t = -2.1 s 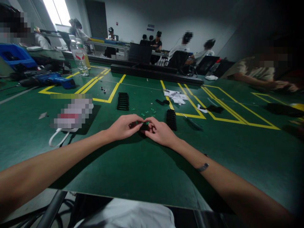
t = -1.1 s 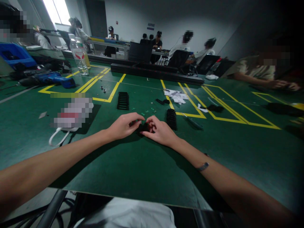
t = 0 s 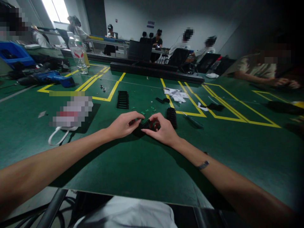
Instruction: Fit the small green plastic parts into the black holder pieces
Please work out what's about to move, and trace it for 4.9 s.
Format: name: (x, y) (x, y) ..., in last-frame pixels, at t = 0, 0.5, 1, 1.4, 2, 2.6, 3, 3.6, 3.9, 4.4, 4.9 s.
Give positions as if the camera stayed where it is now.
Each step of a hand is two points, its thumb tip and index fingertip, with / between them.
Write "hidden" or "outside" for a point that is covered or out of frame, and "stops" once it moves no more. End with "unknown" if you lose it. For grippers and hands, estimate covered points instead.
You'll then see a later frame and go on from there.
left hand: (140, 122)/(145, 120) (140, 125)/(146, 123) (144, 132)/(147, 126) (142, 127)/(147, 123) (141, 126)/(146, 121) (143, 127)/(147, 122) (140, 118)/(144, 116) (141, 120)/(145, 118) (143, 124)/(147, 122) stops
right hand: (144, 131)/(150, 122) (144, 131)/(151, 122) (145, 129)/(151, 123) (146, 127)/(149, 123) (146, 126)/(146, 122) (146, 128)/(145, 123) (146, 129)/(145, 125) stops

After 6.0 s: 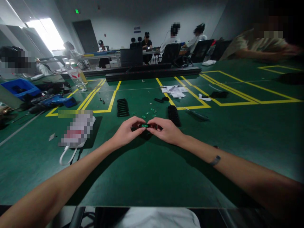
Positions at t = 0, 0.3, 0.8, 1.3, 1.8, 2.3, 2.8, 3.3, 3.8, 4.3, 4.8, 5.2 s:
left hand: (145, 130)/(146, 124) (145, 131)/(148, 124) (146, 133)/(147, 121) (147, 133)/(147, 122) (148, 136)/(146, 127) stops

